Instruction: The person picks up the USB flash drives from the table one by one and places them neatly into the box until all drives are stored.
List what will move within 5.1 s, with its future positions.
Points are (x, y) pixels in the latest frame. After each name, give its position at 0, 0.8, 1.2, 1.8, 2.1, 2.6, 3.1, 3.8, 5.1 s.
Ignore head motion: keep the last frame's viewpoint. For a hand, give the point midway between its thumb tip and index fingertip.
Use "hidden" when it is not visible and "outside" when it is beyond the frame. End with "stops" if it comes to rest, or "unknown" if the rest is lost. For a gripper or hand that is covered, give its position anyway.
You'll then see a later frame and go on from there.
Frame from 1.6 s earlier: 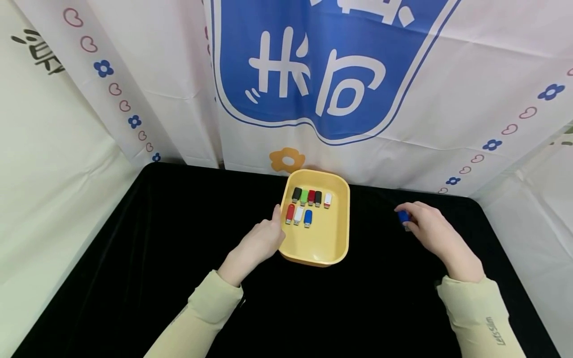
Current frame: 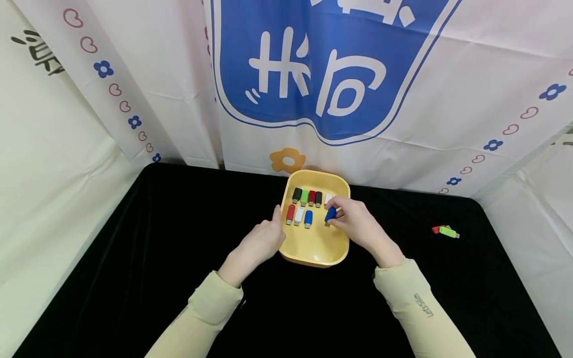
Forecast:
blue USB flash drive: (330, 216) (319, 219) stops
right hand: (319, 218) (308, 220) (306, 220) (306, 220) (306, 219) (306, 223) (305, 224) (305, 224) (320, 209)

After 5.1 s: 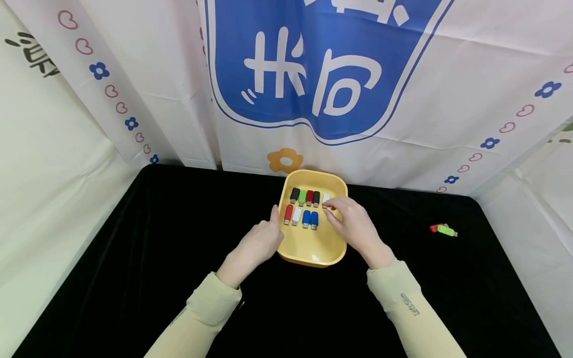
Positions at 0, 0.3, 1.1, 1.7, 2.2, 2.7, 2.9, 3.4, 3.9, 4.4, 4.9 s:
green USB flash drive: (447, 231) (447, 231) (447, 231) (443, 232) (446, 227) (419, 216) (409, 213) (386, 208) (364, 207) (338, 211) (327, 216)
right hand: (317, 208) (354, 202) (432, 221) (432, 230) (436, 226) (405, 214) (394, 211) (374, 205) (351, 204) (327, 211) (314, 219)

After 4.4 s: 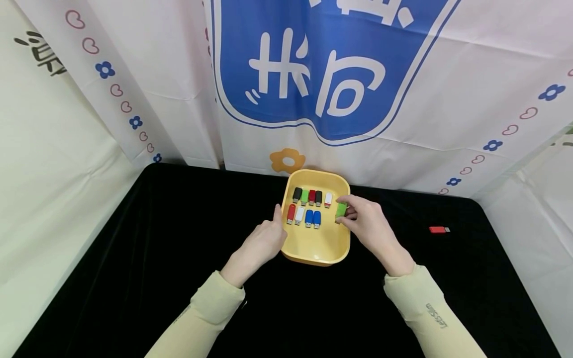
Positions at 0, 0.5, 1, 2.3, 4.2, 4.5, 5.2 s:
green USB flash drive: (341, 211) (329, 216) (326, 219) stops
right hand: (330, 211) (316, 219) (314, 221) (313, 219) (308, 220) (308, 220) (356, 201)

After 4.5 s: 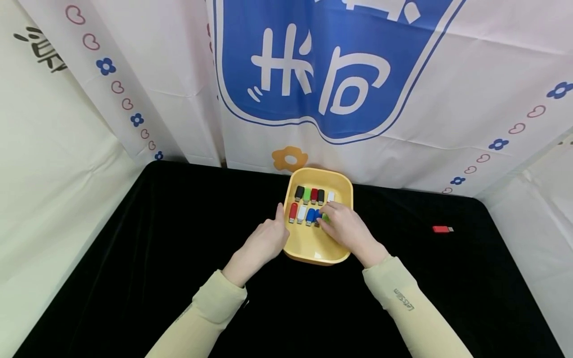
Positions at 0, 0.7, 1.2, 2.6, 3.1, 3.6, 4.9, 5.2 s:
red USB flash drive: (442, 229) (442, 229) hidden (438, 231) (436, 230) (419, 218) (356, 206) (343, 213)
right hand: (310, 218) (359, 200) (399, 208) (427, 230) (426, 231) (407, 218) (341, 207) (330, 217)

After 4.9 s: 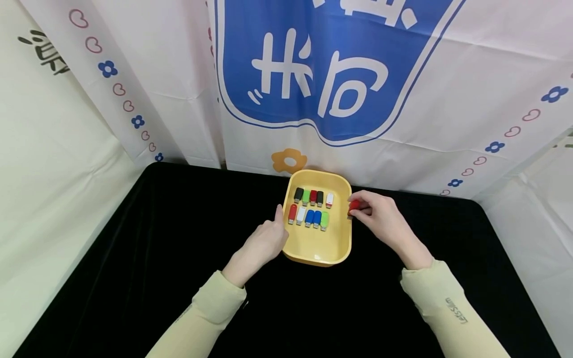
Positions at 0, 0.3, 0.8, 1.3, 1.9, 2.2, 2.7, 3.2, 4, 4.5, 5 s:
red USB flash drive: (355, 207) (342, 214) (336, 219) (334, 221) stops
right hand: (340, 208) (329, 218) (323, 224) (323, 223) (322, 217) (322, 217) (323, 221) (324, 224) (325, 224) (321, 217) (330, 222)

